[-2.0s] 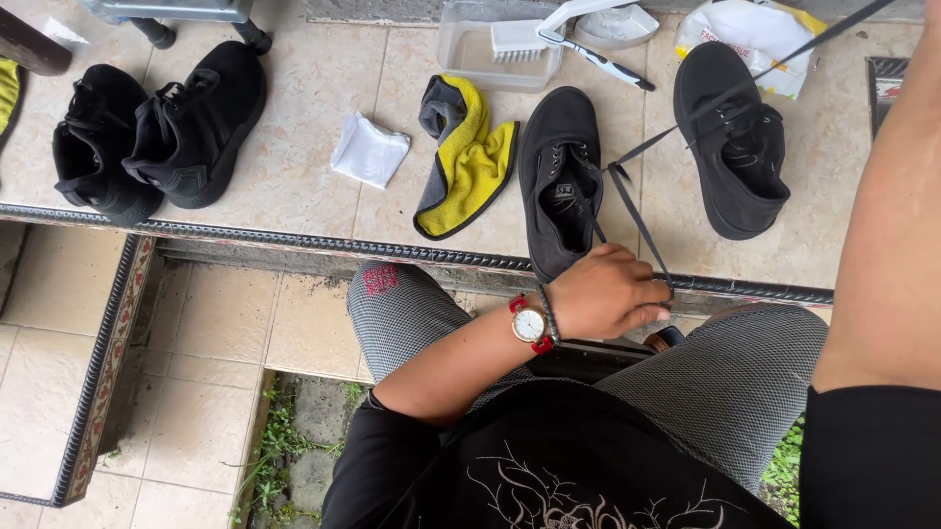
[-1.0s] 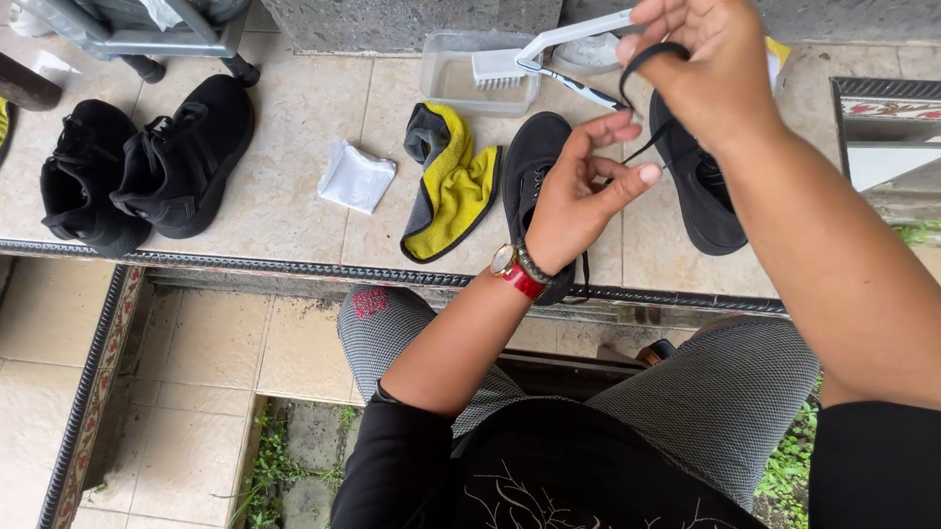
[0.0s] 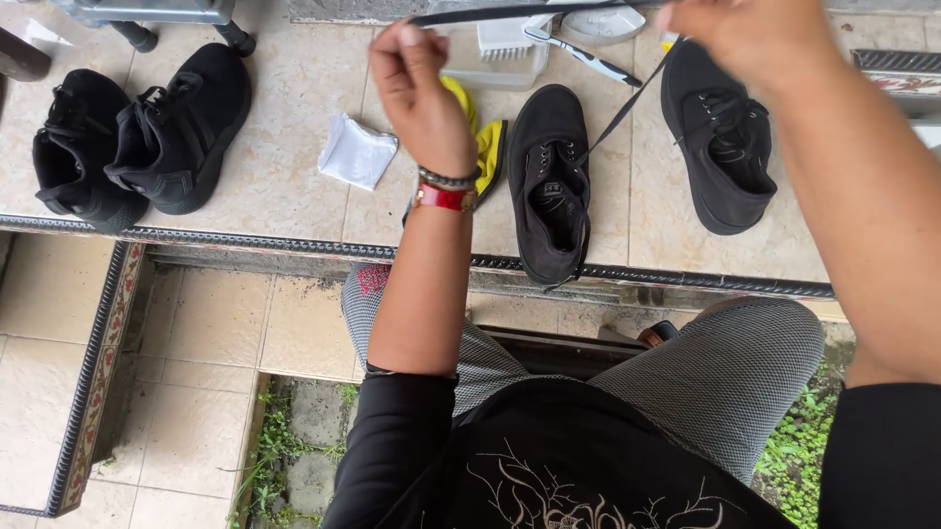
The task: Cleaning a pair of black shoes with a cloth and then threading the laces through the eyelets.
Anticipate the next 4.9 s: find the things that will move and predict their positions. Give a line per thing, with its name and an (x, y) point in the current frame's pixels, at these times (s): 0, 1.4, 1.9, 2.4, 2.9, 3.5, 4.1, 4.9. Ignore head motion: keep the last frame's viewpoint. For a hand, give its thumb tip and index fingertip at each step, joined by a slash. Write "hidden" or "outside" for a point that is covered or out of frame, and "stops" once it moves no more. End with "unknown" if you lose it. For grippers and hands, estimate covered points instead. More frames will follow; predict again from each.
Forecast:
black shoelace: (625, 88) (593, 151) (559, 151) (556, 153) (555, 154) (548, 156) (510, 138) (522, 155)
left hand: (410, 39)/(420, 35) (539, 172)/(538, 152) (523, 166)/(527, 146) (524, 168)/(526, 146) (524, 168)/(527, 147) (535, 149)/(532, 153) (387, 65)/(400, 68) (522, 156)/(526, 151)
right hand: (647, 34)/(655, 21) (593, 105)/(586, 107) (562, 159)/(559, 153) (556, 162)/(552, 155) (552, 166)/(550, 161) (547, 164)/(544, 155) (600, 161)/(603, 147) (556, 217)/(573, 172)

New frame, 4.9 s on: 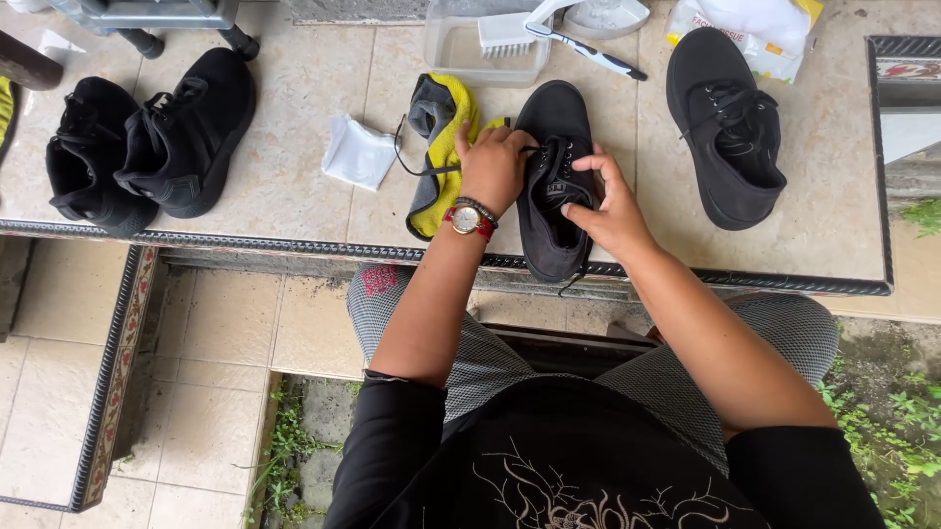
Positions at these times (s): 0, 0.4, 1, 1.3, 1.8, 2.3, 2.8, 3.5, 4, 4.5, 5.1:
black shoelace: (526, 148) (502, 132) (531, 145) (516, 135) (516, 134) (538, 149) (570, 179) (589, 110) (590, 145) (582, 139) (565, 148)
left hand: (526, 149)/(530, 144) (443, 108)/(464, 97) (528, 149)/(539, 137) (503, 134)/(514, 121) (519, 136)/(520, 131) (540, 141)/(538, 138) (542, 179)/(548, 144) (500, 117)/(509, 127) (585, 130)/(591, 123) (578, 135)/(582, 128) (560, 149)/(560, 142)
right hand: (560, 211)/(577, 165) (571, 198)/(577, 172) (585, 167)/(592, 163) (593, 164)/(594, 165) (595, 162)/(596, 160) (592, 162)/(593, 163) (589, 202)/(606, 210) (704, 106)/(700, 122) (601, 137)/(600, 154) (583, 137)/(592, 142) (582, 157)/(581, 144)

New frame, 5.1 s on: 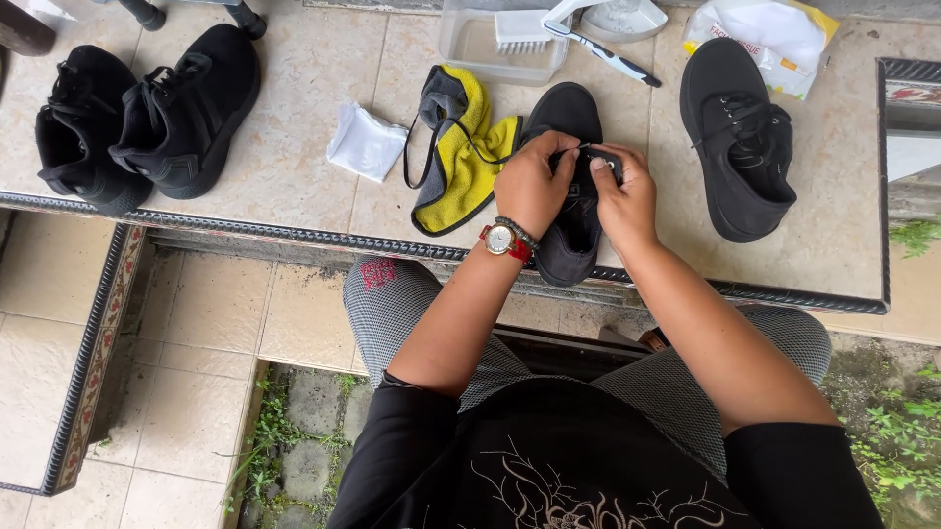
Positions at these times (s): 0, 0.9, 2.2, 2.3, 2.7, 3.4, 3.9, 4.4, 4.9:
black shoelace: (579, 150) (582, 152) (590, 156) (588, 156) (623, 149) (618, 142) (573, 152) (568, 149) (585, 150)
left hand: (574, 151)/(574, 143) (580, 163)/(575, 147) (575, 193)/(547, 141) (573, 193)/(544, 144) (568, 188)/(541, 149) (574, 182)/(551, 136) (554, 145)/(548, 147) (521, 145)/(516, 146) (533, 159)/(522, 149)
right hand: (595, 160)/(593, 147) (599, 154)/(602, 146) (590, 156)/(596, 140) (592, 153)/(594, 144) (677, 112)/(675, 113) (663, 129)/(660, 132) (579, 151)/(592, 126) (594, 149)/(600, 146) (610, 149)/(615, 144)

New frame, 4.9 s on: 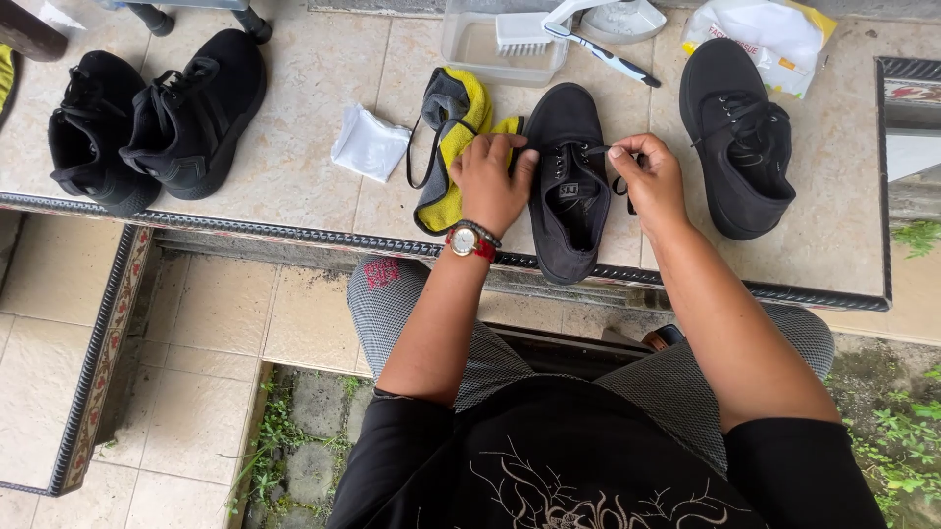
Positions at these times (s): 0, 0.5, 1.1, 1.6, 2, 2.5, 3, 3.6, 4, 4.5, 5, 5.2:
black shoelace: (585, 150) (576, 162) (616, 187) (638, 167) (635, 176) (613, 147) (575, 159) (565, 159) (564, 160) (528, 151) (457, 165) (525, 160)
left hand: (534, 159)/(523, 149) (548, 193)/(548, 192) (551, 194)/(552, 191) (554, 197)/(553, 190) (556, 198)/(554, 187) (551, 171)/(545, 167) (537, 166)/(533, 157) (536, 166)/(539, 158) (551, 162)/(550, 141) (402, 127)/(400, 109) (292, 166)/(279, 153) (484, 144)/(484, 138)
right hand: (610, 149)/(615, 144) (593, 191)/(595, 169) (641, 181)/(637, 164) (673, 194)/(667, 153) (635, 231)/(623, 223) (637, 156)/(628, 142) (567, 164)/(567, 154) (566, 166)/(563, 157) (567, 168)/(568, 157) (608, 160)/(617, 147) (609, 183)/(626, 161) (571, 202)/(604, 166)

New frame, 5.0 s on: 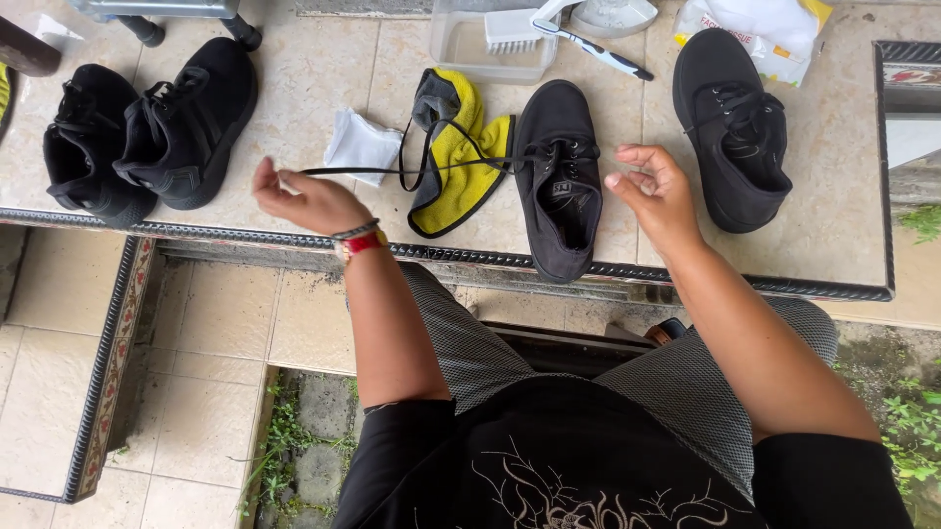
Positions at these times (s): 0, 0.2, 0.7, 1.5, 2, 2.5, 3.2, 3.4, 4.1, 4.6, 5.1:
black shoelace: (448, 166) (517, 159) (506, 158) (483, 162) (461, 157) (462, 158) (483, 108) (473, 100) (474, 167) stops
left hand: (283, 172)/(270, 160) (475, 144)/(474, 138) (501, 158)/(496, 160) (474, 131)/(474, 125) (409, 144)/(409, 140) (419, 136)/(422, 130) (399, 11)/outside outside (573, 174)/(567, 170) (586, 171)/(577, 169) (572, 151)/(564, 145)
right hand: (602, 179)/(619, 157) (564, 200)/(597, 163) (589, 180)/(602, 167) (593, 179)/(601, 161) (593, 180)/(601, 161) (593, 180)/(601, 162) (584, 166)/(585, 158) (587, 160)/(591, 146) (597, 160)/(596, 161) stops

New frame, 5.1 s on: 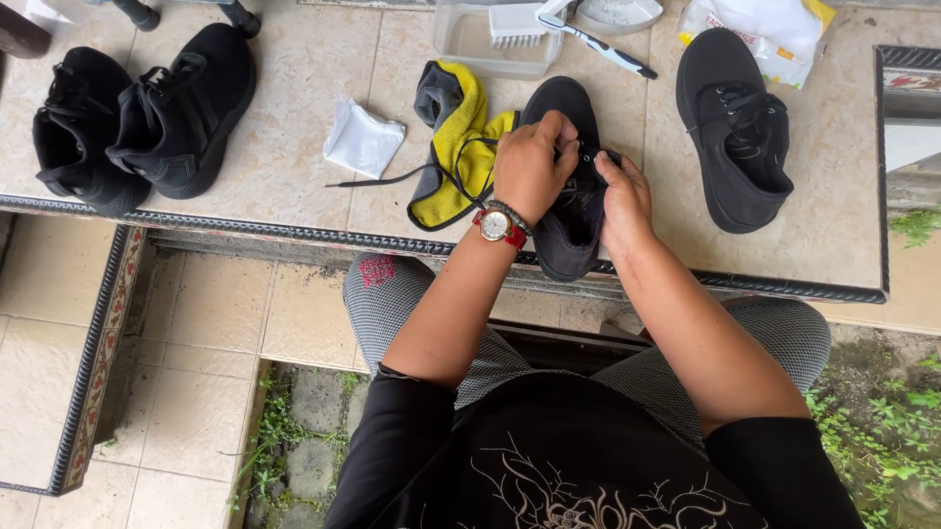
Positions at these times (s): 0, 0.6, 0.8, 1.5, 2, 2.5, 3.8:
black shoelace: (473, 159) (475, 159) (475, 160) (476, 160) (476, 161) (626, 134) (598, 150)
left hand: (574, 146)/(567, 140) (578, 165)/(582, 160) (574, 172)/(577, 140) (569, 175)/(581, 140) (576, 159)/(587, 128) (532, 160)/(552, 130) (548, 189)/(526, 151)
right hand: (595, 151)/(595, 158) (599, 152)/(599, 159) (598, 152)/(598, 159) (598, 150)/(598, 158) (619, 143)/(607, 155) (737, 94)/(738, 98) (631, 137)/(647, 108)

